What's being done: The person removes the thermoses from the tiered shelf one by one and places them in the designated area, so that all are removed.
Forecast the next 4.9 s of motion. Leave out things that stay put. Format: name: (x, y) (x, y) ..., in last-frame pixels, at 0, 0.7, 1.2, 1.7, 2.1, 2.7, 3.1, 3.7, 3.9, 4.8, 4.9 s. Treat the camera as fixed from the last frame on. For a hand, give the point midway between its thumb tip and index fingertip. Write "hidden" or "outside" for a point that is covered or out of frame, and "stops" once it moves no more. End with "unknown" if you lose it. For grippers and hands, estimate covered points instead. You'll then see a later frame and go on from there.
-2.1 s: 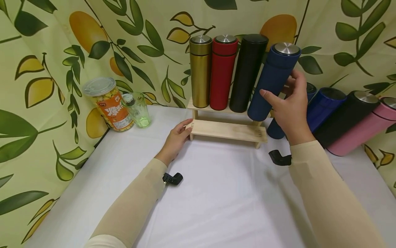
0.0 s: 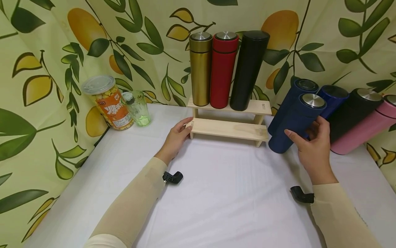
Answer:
navy blue thermos with silver top: (295, 123) (296, 122) (296, 122) (303, 117) stops
right hand: (303, 121) (305, 119) (315, 118) (337, 111) (351, 108) (313, 107) (280, 101) (261, 87) (257, 82) (252, 71) (252, 72)

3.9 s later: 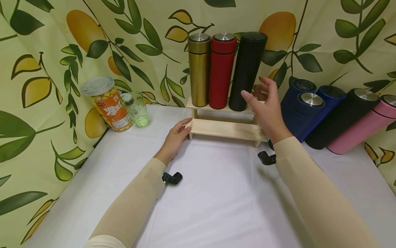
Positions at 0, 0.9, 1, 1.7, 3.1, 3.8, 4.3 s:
all-black thermos: (246, 71) (246, 71) (247, 71) (251, 77) (282, 113) (316, 125) (332, 124)
right hand: (255, 83) (250, 72) (250, 73) (253, 80) (281, 121) (315, 133) (330, 132)

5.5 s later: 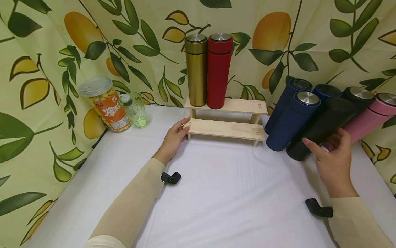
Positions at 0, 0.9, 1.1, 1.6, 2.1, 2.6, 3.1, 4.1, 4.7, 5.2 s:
right hand: (324, 133) (322, 131) (325, 130) (347, 125) (349, 124) (304, 129) (275, 117) (233, 90) (221, 73) (220, 72)

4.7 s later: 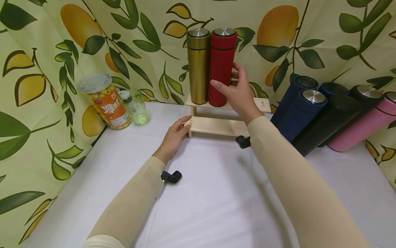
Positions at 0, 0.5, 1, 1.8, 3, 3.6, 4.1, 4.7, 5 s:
red thermos: (221, 67) (222, 67) (225, 77) (245, 107) hidden (374, 120) (372, 122) (361, 129) (353, 133)
right hand: (224, 70) (223, 69) (225, 80) (246, 109) unknown

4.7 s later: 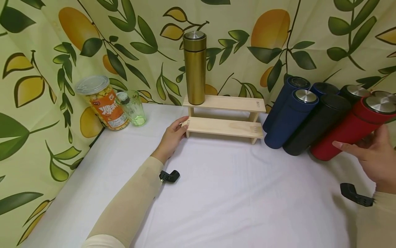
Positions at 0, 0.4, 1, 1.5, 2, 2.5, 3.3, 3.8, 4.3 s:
red thermos: (350, 127) (343, 131) stops
right hand: (354, 127) (346, 129) (346, 128) (368, 125) unknown

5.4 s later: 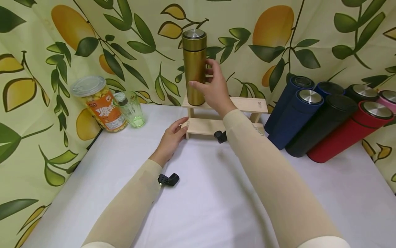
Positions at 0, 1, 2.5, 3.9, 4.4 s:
gold thermos: (195, 68) (211, 82) (298, 122) (389, 146) hidden
right hand: (198, 69) (215, 86) (301, 130) outside unknown

